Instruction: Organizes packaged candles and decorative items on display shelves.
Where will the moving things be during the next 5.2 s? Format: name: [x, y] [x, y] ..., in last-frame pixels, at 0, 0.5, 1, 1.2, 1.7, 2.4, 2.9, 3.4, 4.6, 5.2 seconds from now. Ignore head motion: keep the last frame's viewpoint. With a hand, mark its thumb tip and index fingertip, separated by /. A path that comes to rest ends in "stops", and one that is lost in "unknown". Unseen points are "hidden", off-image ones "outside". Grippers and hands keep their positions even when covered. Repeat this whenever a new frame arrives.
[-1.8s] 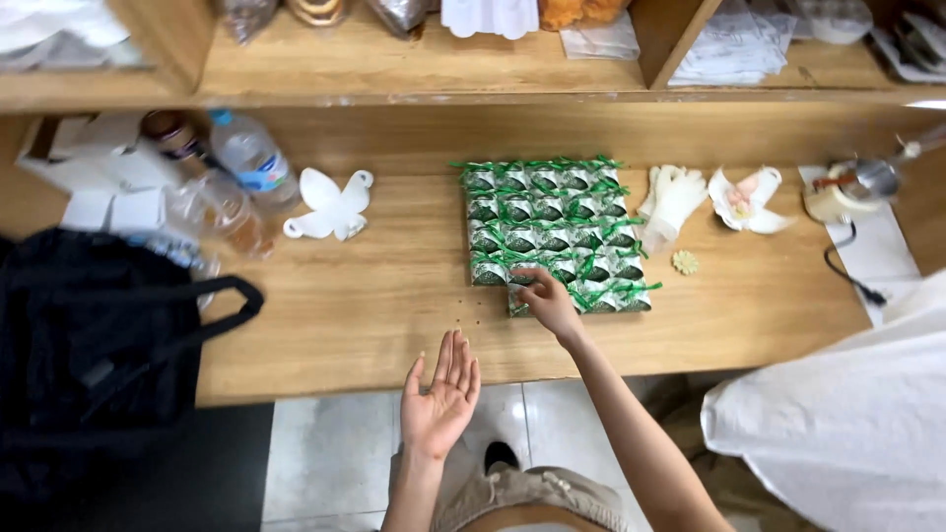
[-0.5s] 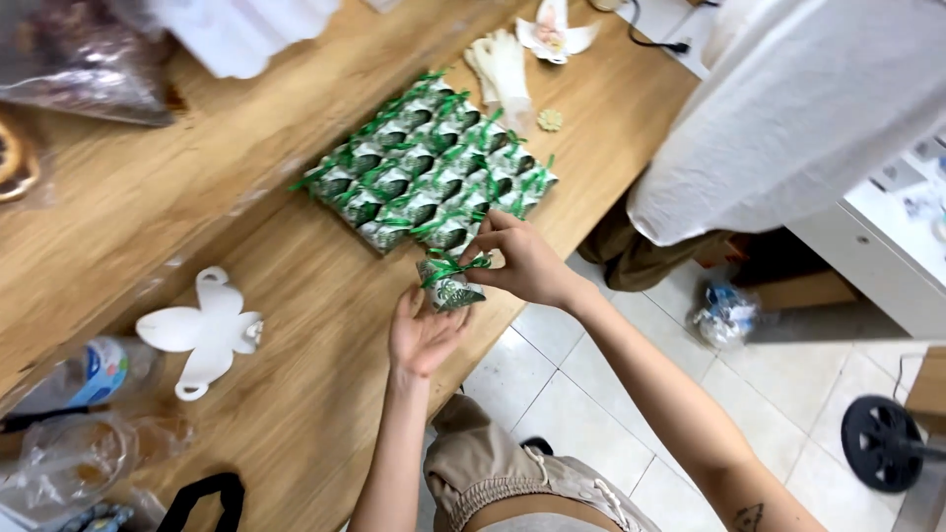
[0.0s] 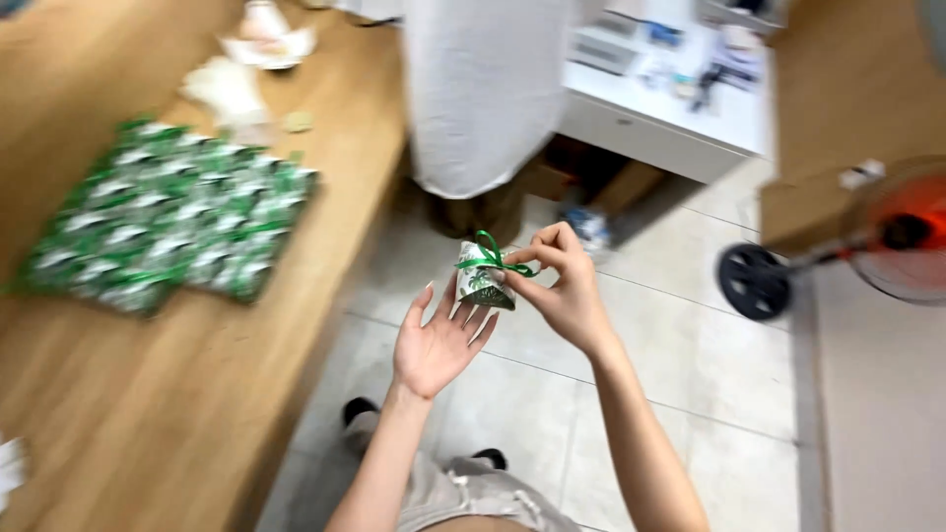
green and white gift box with ribbon: [485, 279] outside outside outside outside outside outside outside outside outside
left hand: [432, 289]/[460, 276] [693, 476]/[729, 486] outside outside [887, 460]/[916, 476] outside outside outside outside outside
right hand: [507, 281]/[510, 264] outside outside outside outside outside outside outside outside outside

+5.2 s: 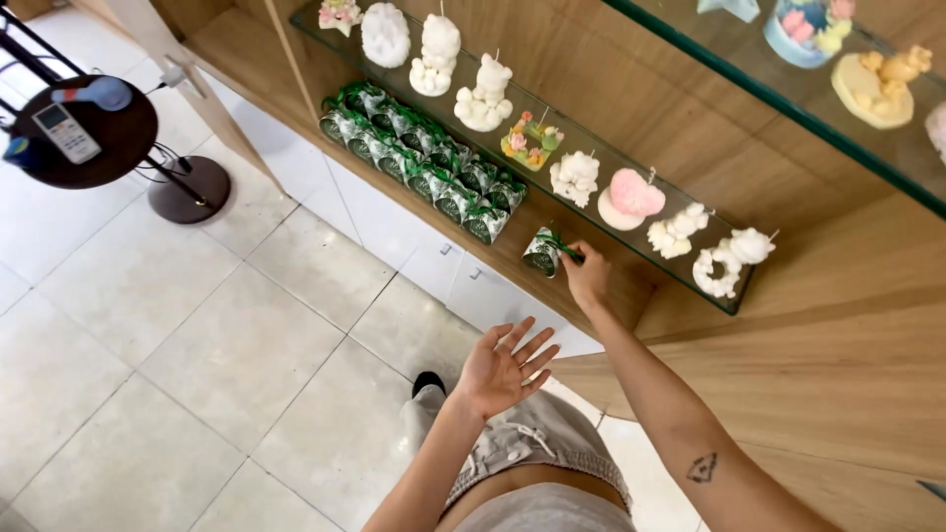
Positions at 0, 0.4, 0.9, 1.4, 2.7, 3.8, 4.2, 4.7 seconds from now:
green and white gift box with ribbon: [544, 253] [535, 218] [533, 210] [545, 204] hidden hidden hidden hidden
left hand: [511, 328]/[533, 321] [467, 299]/[491, 287] [465, 287]/[488, 277] [480, 278]/[508, 272] outside outside outside outside
right hand: [561, 250]/[567, 250] [548, 217]/[558, 215] [548, 205]/[557, 201] [559, 212]/[576, 201] outside outside outside outside

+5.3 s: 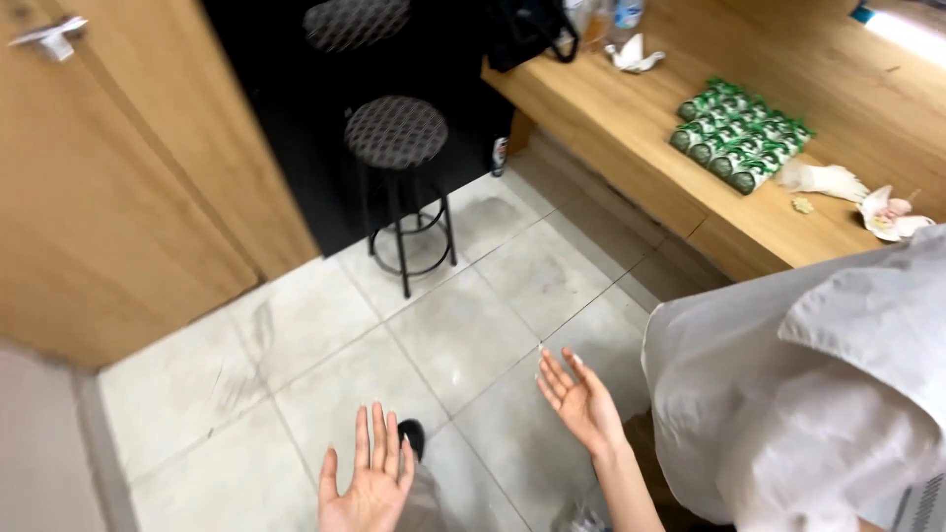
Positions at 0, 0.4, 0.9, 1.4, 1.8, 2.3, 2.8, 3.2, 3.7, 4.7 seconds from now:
green and white gift box with ribbon: [692, 108] [692, 108] [692, 108] [692, 108] [692, 108] [692, 108] [770, 132] [758, 111] [725, 124] [489, 103]
left hand: [332, 442]/[362, 404] [434, 198]/[458, 195] [572, 56]/[591, 63] [682, 39]/[697, 49] [710, 45]/[726, 51] [706, 63]/[721, 68] [715, 72]/[731, 77] [734, 79]/[742, 93] [742, 78]/[747, 94] [520, 54]/[500, 50]
right hand: [577, 361]/[562, 353] [619, 260]/[611, 253] [684, 156]/[682, 157] [774, 95]/[773, 98] [776, 85]/[782, 87] [776, 116]/[786, 106] [771, 114]/[784, 112] [767, 74]/[789, 77] [746, 59]/[767, 67] outside/[503, 1]

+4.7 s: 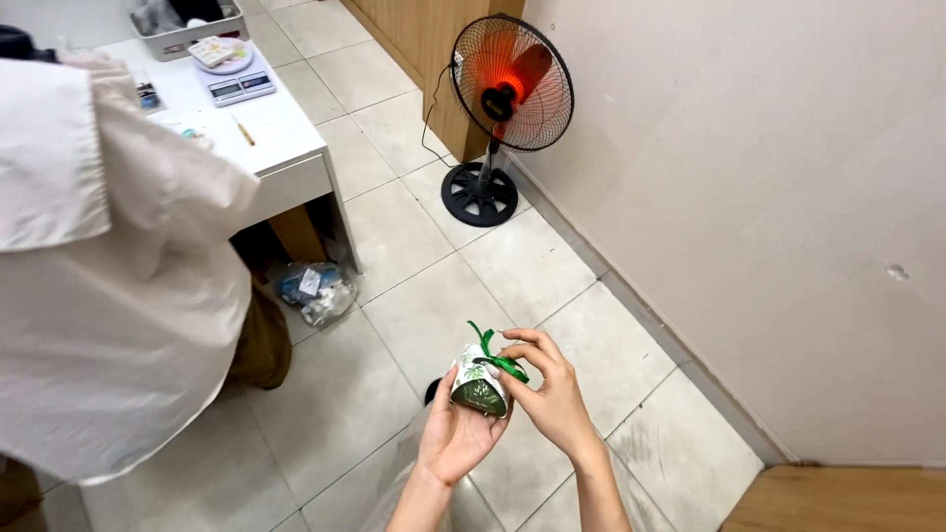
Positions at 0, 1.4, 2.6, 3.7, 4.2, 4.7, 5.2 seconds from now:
green and white gift box with ribbon: [480, 383] [332, 41] outside outside outside outside outside
left hand: [455, 370]/[486, 363] [325, 89]/[341, 78] outside outside outside outside outside
right hand: [501, 374]/[503, 361] [345, 37]/[342, 34] outside outside outside outside outside

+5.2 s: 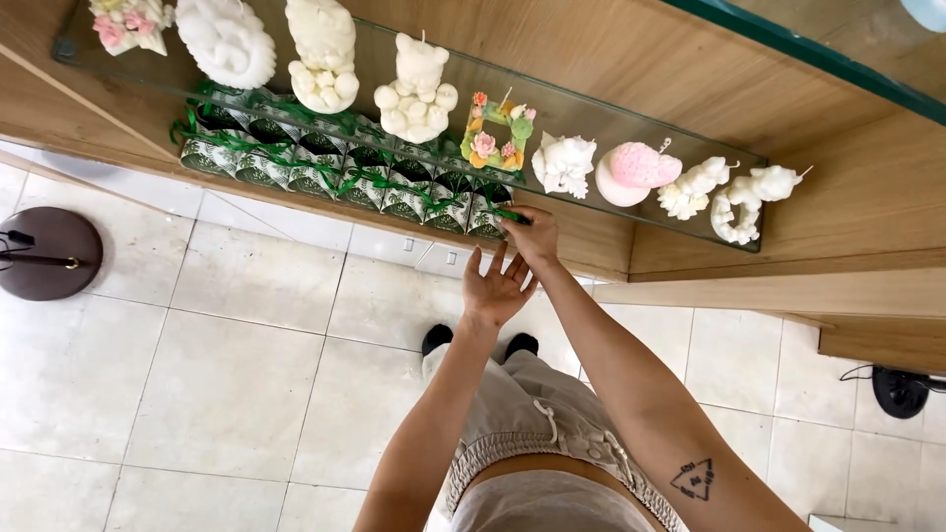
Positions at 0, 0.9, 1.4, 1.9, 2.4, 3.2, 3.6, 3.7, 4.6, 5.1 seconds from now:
green and white gift box with ribbon: [488, 217] [489, 218] [498, 246] hidden hidden hidden hidden hidden hidden hidden
left hand: [477, 250]/[505, 240] [486, 256]/[514, 245] [640, 382]/[661, 390] [878, 494]/[901, 511] outside outside outside outside outside outside
right hand: [499, 219]/[500, 209] [507, 228]/[507, 207] [666, 387]/[670, 366] outside outside outside outside outside outside outside

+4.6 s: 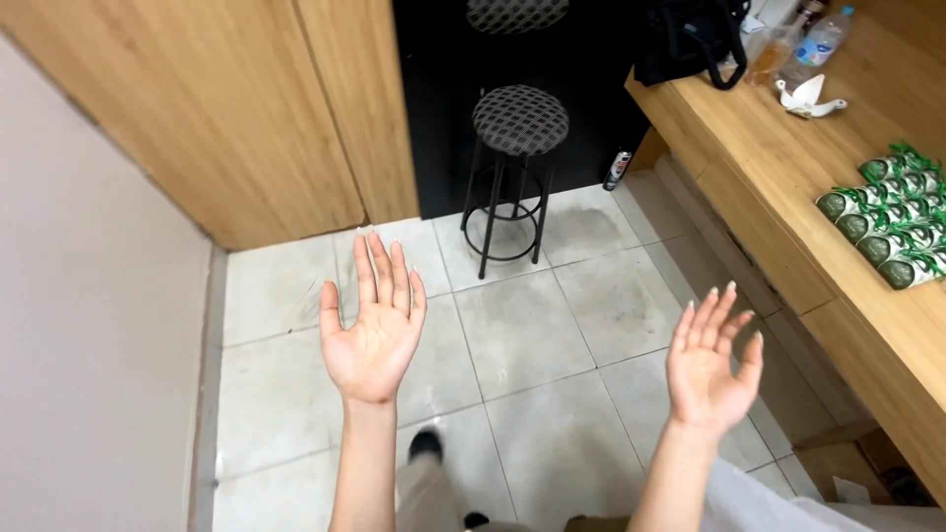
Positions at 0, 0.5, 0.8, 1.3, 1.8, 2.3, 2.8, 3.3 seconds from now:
left hand: [327, 280]/[357, 236] [497, 66]/[524, 45] [561, 36]/[589, 21] outside outside/[851, 4] [864, 18]/[893, 25] [876, 28]/[902, 38] [822, 33]/[842, 48]
right hand: [755, 335]/[747, 317] [849, 217]/[842, 183] [824, 161]/[830, 148] [818, 102]/[839, 83] [905, 104]/[920, 98] outside [898, 178]/[919, 191] [894, 187]/[908, 187]

